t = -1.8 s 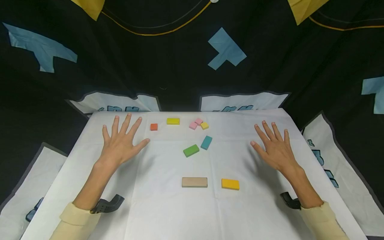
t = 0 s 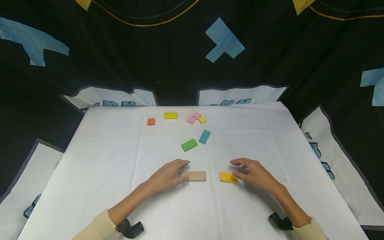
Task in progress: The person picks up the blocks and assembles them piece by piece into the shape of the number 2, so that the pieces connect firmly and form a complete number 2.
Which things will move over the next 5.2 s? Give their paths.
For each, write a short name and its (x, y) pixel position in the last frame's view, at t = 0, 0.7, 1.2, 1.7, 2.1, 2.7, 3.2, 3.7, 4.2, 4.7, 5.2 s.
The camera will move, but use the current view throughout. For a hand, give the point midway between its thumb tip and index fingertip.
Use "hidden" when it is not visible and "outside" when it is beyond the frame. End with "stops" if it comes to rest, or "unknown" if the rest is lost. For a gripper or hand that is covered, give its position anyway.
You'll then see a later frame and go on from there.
long natural wood block: (193, 176) (193, 176) (193, 175) (193, 166) stops
orange-yellow rectangular block: (229, 177) (229, 177) (229, 177) (228, 177) (229, 177) (229, 177) (225, 167) (217, 164) (214, 164) stops
right hand: (227, 169) (225, 178) (225, 177) (225, 178) (225, 177) (225, 178) (222, 168) (213, 165) (210, 164) stops

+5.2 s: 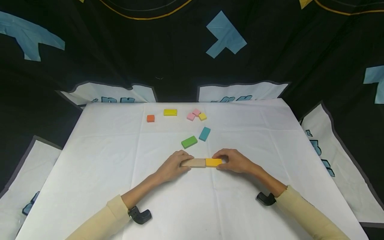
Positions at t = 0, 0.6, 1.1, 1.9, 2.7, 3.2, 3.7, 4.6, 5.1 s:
left hand: (188, 163) (187, 162) (187, 162) (179, 140) (184, 140) (184, 141) (184, 141) (184, 142) (184, 145)
right hand: (210, 163) (209, 163) (205, 160) (199, 162) stops

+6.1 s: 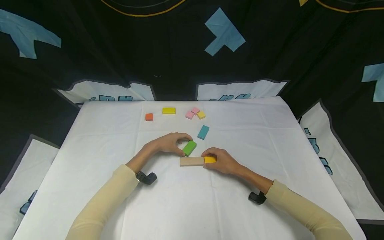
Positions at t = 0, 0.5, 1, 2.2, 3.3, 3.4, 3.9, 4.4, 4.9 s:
left hand: (185, 148) (185, 149) (183, 149) (185, 140) (197, 131) stops

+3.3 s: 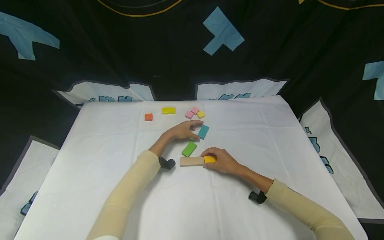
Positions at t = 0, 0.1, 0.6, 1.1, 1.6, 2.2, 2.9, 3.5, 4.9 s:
teal rectangular block: (203, 132) (203, 132) (204, 132) (203, 132) (202, 132) (198, 134) stops

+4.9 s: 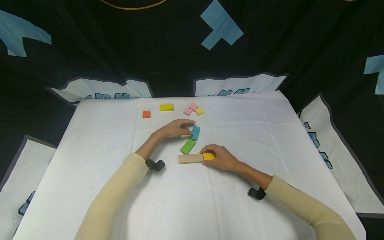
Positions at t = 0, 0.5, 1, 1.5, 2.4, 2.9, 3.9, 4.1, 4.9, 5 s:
left hand: (189, 128) (187, 134) (186, 146) (186, 152) stops
right hand: (197, 158) (197, 158) (197, 158) (197, 158) (200, 131) (196, 111) stops

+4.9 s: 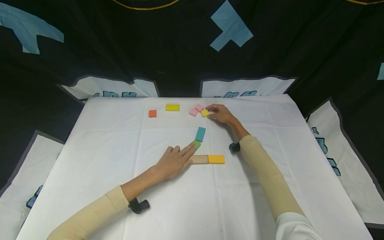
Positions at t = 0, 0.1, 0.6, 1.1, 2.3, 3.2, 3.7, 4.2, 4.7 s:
small yellow square block: (205, 113) (205, 113) (205, 115) (203, 121) stops
right hand: (202, 112) (202, 113) (201, 115) (200, 120) (199, 123) stops

